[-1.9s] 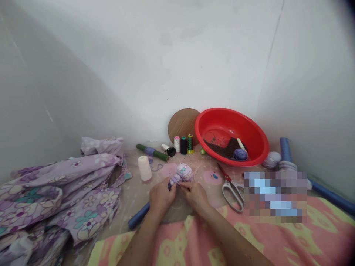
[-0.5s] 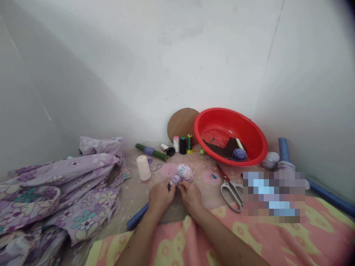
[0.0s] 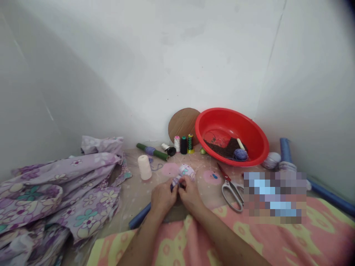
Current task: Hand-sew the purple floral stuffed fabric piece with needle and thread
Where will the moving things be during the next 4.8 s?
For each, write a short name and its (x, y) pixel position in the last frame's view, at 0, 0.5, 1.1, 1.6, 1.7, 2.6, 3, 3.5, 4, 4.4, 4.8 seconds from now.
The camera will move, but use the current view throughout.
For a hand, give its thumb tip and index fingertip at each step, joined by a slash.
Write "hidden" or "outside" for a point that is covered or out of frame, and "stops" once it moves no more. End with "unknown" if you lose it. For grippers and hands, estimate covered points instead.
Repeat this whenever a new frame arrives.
purple floral stuffed fabric piece on a blue rod: (180, 177) (178, 181) (177, 184) (183, 179) stops
sewing needle with white thread: hidden hidden hidden (211, 162) (219, 161) (206, 163) (191, 170) (190, 170) (190, 171) (195, 168) (184, 179)
right hand: (181, 189)/(178, 183) (181, 180)/(181, 181) (180, 177)/(179, 180) (217, 159)/(214, 161) (224, 159)/(222, 159) (206, 165)/(203, 166) (193, 173)/(189, 170) (184, 181)/(182, 184) (192, 172)/(189, 173) (198, 170)/(195, 169) (187, 180)/(184, 183)

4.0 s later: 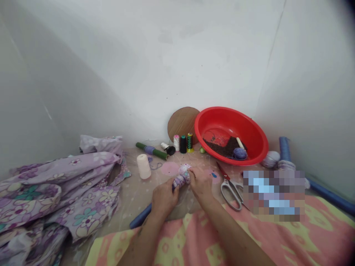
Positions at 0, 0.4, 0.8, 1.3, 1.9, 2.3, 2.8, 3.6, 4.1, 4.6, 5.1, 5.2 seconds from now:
sewing needle with white thread: (189, 170) (194, 167) (183, 178) (180, 182) hidden hidden hidden hidden hidden hidden hidden hidden
right hand: (191, 171)/(188, 172) (197, 169)/(194, 168) (187, 179)/(183, 182) (183, 184)/(178, 182) (185, 185)/(178, 182) (184, 185)/(178, 183) (183, 184)/(180, 183) (184, 187)/(177, 186) (184, 186)/(179, 182) (182, 185)/(180, 186) stops

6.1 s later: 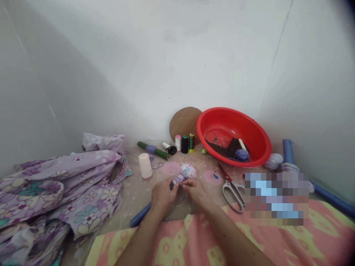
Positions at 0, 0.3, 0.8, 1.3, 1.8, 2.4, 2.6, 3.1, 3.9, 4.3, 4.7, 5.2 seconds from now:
purple floral stuffed fabric piece on a blue rod: (181, 177) (182, 176) (182, 177) (182, 177) (182, 179) (182, 177) (182, 177) (182, 178) (178, 184) (179, 184) (179, 185) (182, 186)
left hand: (177, 184)/(174, 180) (177, 184)/(174, 180) (178, 184)/(175, 180) (179, 186)/(176, 181) (181, 187)/(177, 179) (176, 183)/(174, 179) (179, 182)/(173, 182) (182, 184)/(173, 185) (178, 188)/(176, 185) (176, 189)/(177, 187) (182, 190)/(178, 186) (184, 190)/(178, 188)
right hand: (183, 186)/(180, 188) (184, 185)/(182, 187) (183, 185)/(182, 187) (184, 185)/(182, 183) (195, 178)/(192, 173) (188, 187)/(187, 190) (188, 190)/(185, 190) (191, 181)/(187, 183) (181, 181)/(180, 178) (180, 179)/(178, 178) (181, 180)/(181, 178) (185, 169)/(183, 173)

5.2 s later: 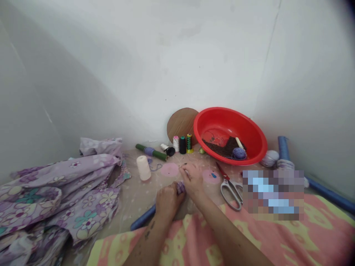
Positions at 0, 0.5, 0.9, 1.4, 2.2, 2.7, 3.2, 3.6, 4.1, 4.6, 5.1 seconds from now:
purple floral stuffed fabric piece on a blue rod: (181, 186) (184, 181) (183, 181) (183, 181) (183, 181) (184, 181) (180, 178) (179, 177) stops
sewing needle with white thread: hidden (208, 160) (193, 165) (187, 172) (213, 158) (216, 159) (207, 160) (184, 177) (180, 181) hidden hidden
left hand: (183, 191)/(177, 188) (182, 190)/(175, 188) (182, 189)/(175, 187) (182, 188)/(175, 186) (183, 189)/(175, 185) (183, 190)/(176, 185) (179, 187)/(173, 181) (177, 185)/(172, 180) (174, 184)/(170, 178) (172, 181)/(170, 179) (172, 181)/(170, 179)
right hand: (182, 169)/(181, 173) (214, 158)/(212, 160) (197, 168)/(196, 166) (189, 172)/(188, 177) (218, 159)/(216, 162) (221, 158)/(219, 161) (210, 163)/(209, 161) (187, 178)/(184, 181) (182, 184)/(178, 184) (182, 185)/(177, 182) (183, 186)/(177, 182)

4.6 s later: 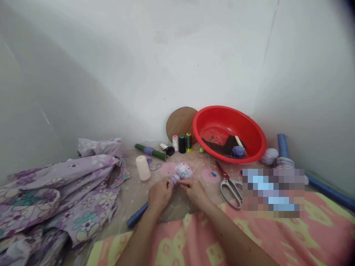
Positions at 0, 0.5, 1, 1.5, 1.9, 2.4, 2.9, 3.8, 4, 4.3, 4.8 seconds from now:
sewing needle with white thread: hidden hidden hidden hidden hidden hidden hidden (198, 160) (212, 156) (190, 164) (186, 171)
left hand: (172, 181)/(170, 179) (172, 181)/(169, 178) (172, 181)/(170, 180) (172, 181)/(171, 182) (173, 182)/(171, 183) (174, 184)/(173, 182) (180, 187)/(175, 182) stops
right hand: (182, 185)/(177, 182) (183, 186)/(176, 182) (181, 186)/(177, 184) (180, 185)/(177, 186) (180, 184)/(177, 186) (181, 186)/(178, 181) (182, 178)/(181, 177) (201, 158)/(199, 161) (218, 155)/(215, 156) (196, 167)/(195, 165) (188, 172)/(187, 176)

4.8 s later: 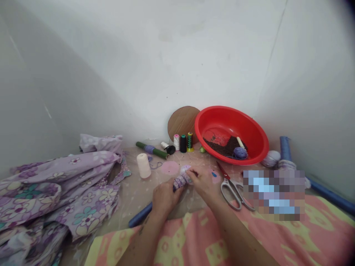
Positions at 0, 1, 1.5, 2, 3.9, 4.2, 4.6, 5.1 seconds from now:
sewing needle with white thread: (186, 171) (215, 158) (193, 167) (182, 179) hidden hidden hidden hidden
left hand: (182, 187)/(176, 183) (181, 186)/(175, 181) (174, 183)/(174, 179) (173, 181)/(173, 179) (175, 183)/(173, 178) stops
right hand: (189, 172)/(188, 176) (218, 160)/(218, 158) (195, 168)/(192, 171) (183, 180)/(181, 185) (184, 186)/(178, 184) (184, 185)/(178, 182) (183, 184)/(179, 182) (182, 184)/(181, 184)

